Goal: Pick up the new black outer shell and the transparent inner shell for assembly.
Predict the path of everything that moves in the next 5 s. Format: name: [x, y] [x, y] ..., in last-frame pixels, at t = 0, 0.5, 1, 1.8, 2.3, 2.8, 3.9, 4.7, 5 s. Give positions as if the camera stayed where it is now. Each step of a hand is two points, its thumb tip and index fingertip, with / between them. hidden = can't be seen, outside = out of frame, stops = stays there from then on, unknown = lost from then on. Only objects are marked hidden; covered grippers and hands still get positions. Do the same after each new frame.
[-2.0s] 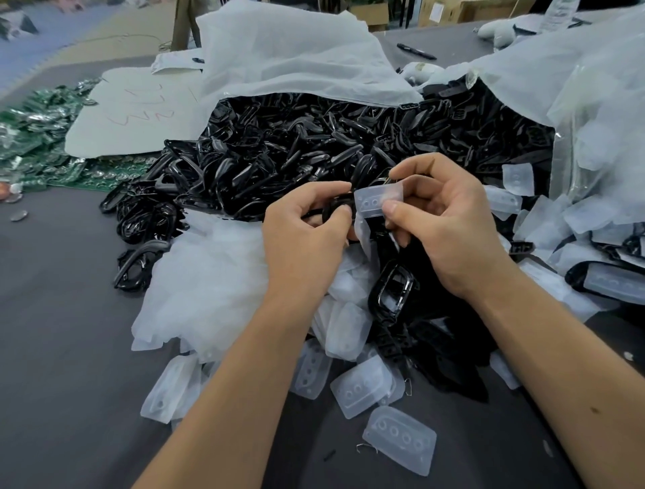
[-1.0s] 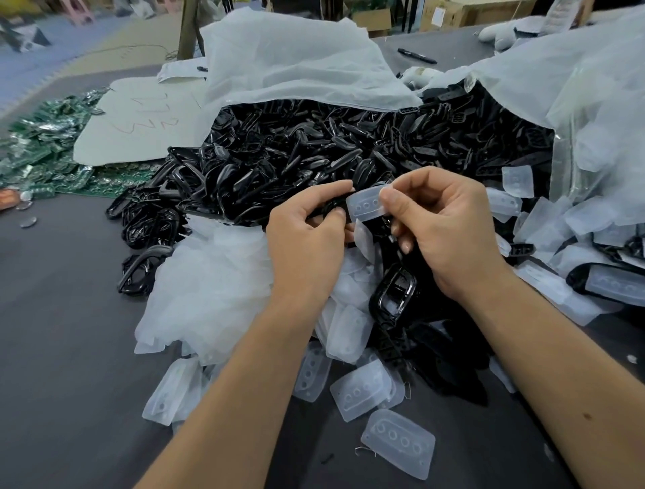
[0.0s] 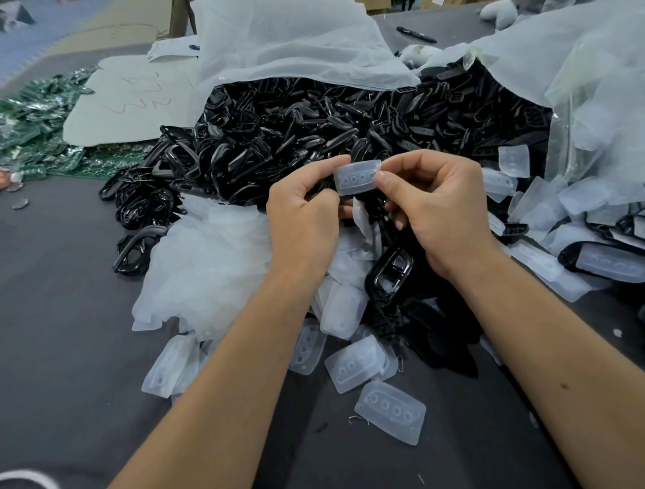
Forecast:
black outer shell: [340, 186] [342, 184] [346, 182] [350, 181] [356, 184] [355, 186] [358, 187] stops
transparent inner shell: [358, 177] [357, 177] [357, 179] [357, 181] [359, 185] [360, 188] [364, 187] stops
left hand: [325, 204]/[348, 162] [327, 207]/[350, 159] [339, 199]/[355, 154] [336, 183]/[347, 159] [342, 185]/[350, 165] [344, 187]/[353, 169] [343, 184]/[352, 179] [346, 189]/[356, 180] [346, 189]/[353, 179]
right hand: [376, 177]/[380, 175] [377, 177]/[381, 176] [375, 177]/[380, 175] [376, 167]/[383, 168] [372, 175]/[371, 190] [369, 182]/[370, 191] [387, 169]/[367, 190] [376, 184]/[369, 190] [376, 188]/[367, 184]

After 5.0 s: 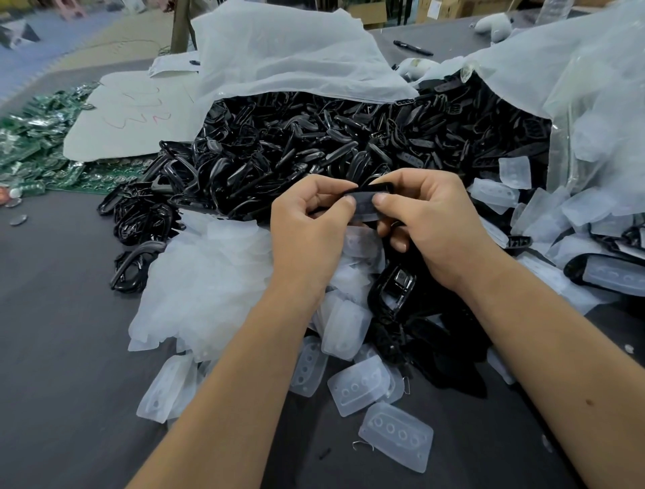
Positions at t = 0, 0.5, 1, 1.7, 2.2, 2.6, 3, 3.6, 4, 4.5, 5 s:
right hand: [376, 201]/[367, 198] [373, 195]/[366, 205] [369, 187]/[369, 209] [379, 190]/[368, 206] [370, 196]/[364, 206] [379, 196]/[368, 205] [381, 190]/[366, 197] [392, 174]/[365, 186] [377, 189]/[368, 189] stops

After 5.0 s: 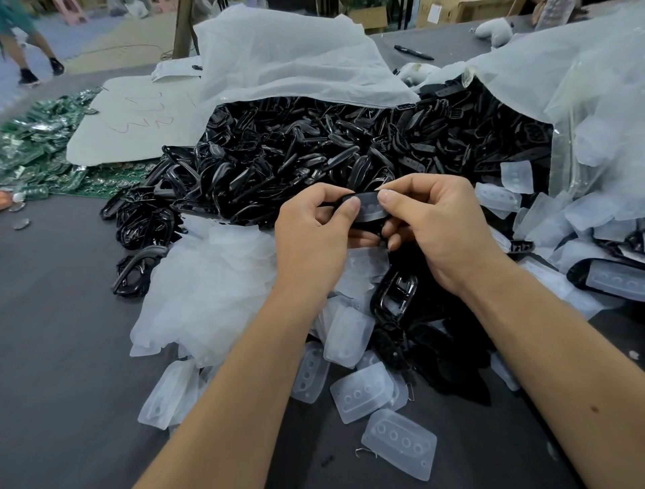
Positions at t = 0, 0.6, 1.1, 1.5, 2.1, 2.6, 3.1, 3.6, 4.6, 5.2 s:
black outer shell: [364, 208] [354, 207] [356, 174] [358, 193] [361, 196] [367, 191] [365, 192] [363, 199] [368, 206] [451, 198]
transparent inner shell: [368, 207] [352, 204] hidden hidden hidden hidden hidden hidden [367, 206] [450, 198]
left hand: [350, 205]/[358, 205] [336, 202]/[351, 206] [344, 182]/[354, 184] [344, 190]/[351, 190] [347, 193]/[355, 184] [357, 196]/[355, 189] [356, 198]/[351, 198] [343, 195]/[330, 192] [352, 205]/[349, 204] [437, 192]/[430, 186]
right hand: [380, 198]/[376, 203] [368, 214]/[353, 196] [377, 183]/[368, 178] [380, 196]/[369, 182] [382, 210]/[377, 183] [381, 202]/[381, 187] [364, 221]/[373, 182] [358, 231]/[364, 179] [377, 201]/[378, 195] [446, 198]/[477, 193]

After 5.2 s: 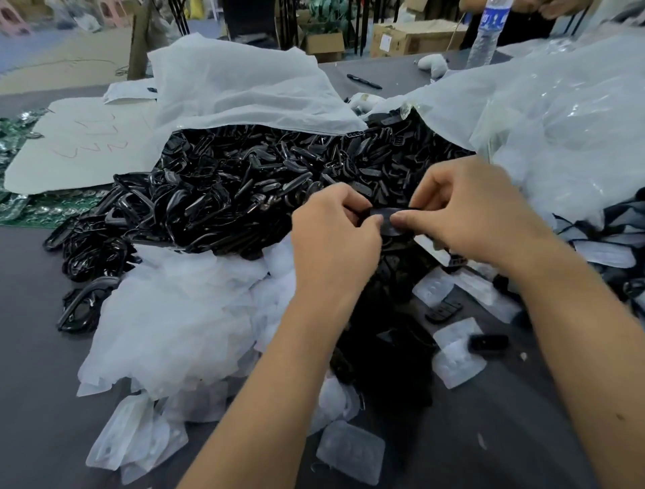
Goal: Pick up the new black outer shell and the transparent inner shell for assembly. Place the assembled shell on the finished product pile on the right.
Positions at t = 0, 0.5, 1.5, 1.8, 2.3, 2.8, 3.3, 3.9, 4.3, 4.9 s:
black outer shell: [388, 222] [566, 254] [534, 257] stops
transparent inner shell: [388, 222] [565, 254] [537, 256] stops
black outer shell: [346, 312] [346, 312] [346, 312] [346, 312] [335, 287] [270, 219] [276, 227] [283, 213] [292, 222] [297, 229]
black button insert: hidden hidden hidden [333, 235] [332, 212] [323, 215] [325, 221] [326, 213] [323, 217] [313, 223]
right hand: [387, 221]/[412, 215] [557, 262]/[599, 248] [337, 260]/[350, 248] [332, 235]/[327, 227] [335, 222]/[324, 202] [332, 226]/[339, 215] [332, 228]/[336, 210] [334, 212]/[337, 209] [330, 213]/[335, 215] [322, 216]/[329, 222]

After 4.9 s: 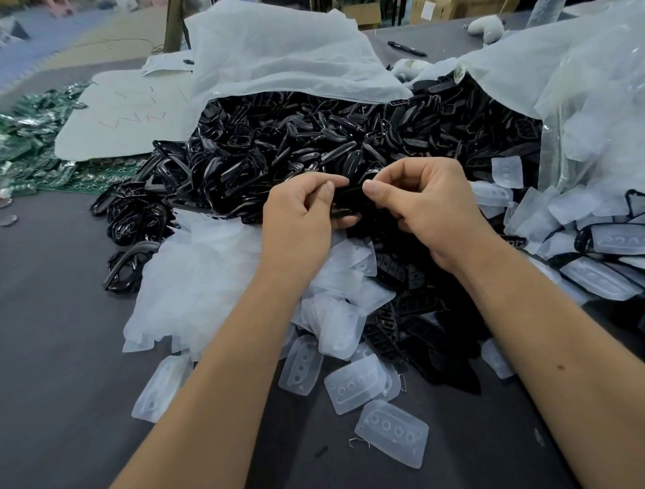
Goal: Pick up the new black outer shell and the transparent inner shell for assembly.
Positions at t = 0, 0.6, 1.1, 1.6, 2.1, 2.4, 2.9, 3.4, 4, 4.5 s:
black outer shell: [338, 200] [338, 198] [339, 200] [335, 201] [345, 198] [333, 189] [316, 186] [324, 190] [330, 192] [329, 196]
black button insert: [355, 195] [351, 194] [347, 199] [339, 199] [347, 198] [338, 187] [322, 185] [331, 188] [336, 192] [334, 195]
transparent inner shell: hidden hidden hidden hidden [346, 254] [346, 254] [340, 235] [367, 187] [403, 190] [365, 175]
left hand: [324, 189]/[345, 187] [322, 187]/[343, 181] [348, 191]/[348, 179] [334, 204]/[340, 185] [341, 197]/[343, 187] [323, 190]/[330, 179] [311, 185]/[319, 174] [323, 187]/[333, 175] [325, 191]/[335, 179] [328, 194]/[337, 182]
right hand: [364, 187]/[372, 194] [361, 188]/[369, 198] [352, 189]/[362, 198] [345, 193]/[368, 193] [357, 197]/[364, 192] [351, 186]/[376, 172] [342, 238]/[355, 229] [359, 186]/[378, 181] [385, 176]/[404, 182] [372, 183]/[373, 150]

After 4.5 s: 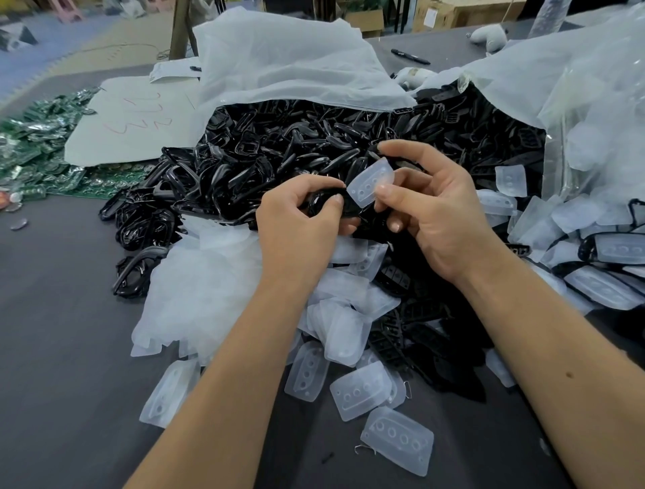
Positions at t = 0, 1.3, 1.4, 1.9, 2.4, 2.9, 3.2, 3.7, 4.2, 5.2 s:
transparent inner shell: [370, 182] [353, 197] [353, 197] [352, 199] [353, 201] [365, 192] [374, 185] [374, 184] [373, 189] [361, 194]
left hand: [333, 202]/[343, 190] [335, 222]/[350, 182] [336, 222]/[351, 183] [336, 213]/[350, 186] [342, 204]/[350, 187] [340, 201]/[346, 186] [333, 206]/[343, 191] [335, 211]/[344, 194] [337, 209]/[346, 192] [334, 205]/[349, 193]
right hand: [378, 191]/[379, 159] [365, 194]/[376, 195] [364, 195]/[376, 196] [362, 197]/[373, 198] [367, 189]/[373, 199] [377, 186]/[384, 180] [382, 179]/[385, 182] [380, 175]/[384, 182] [373, 186]/[382, 181] [374, 186]/[373, 184]

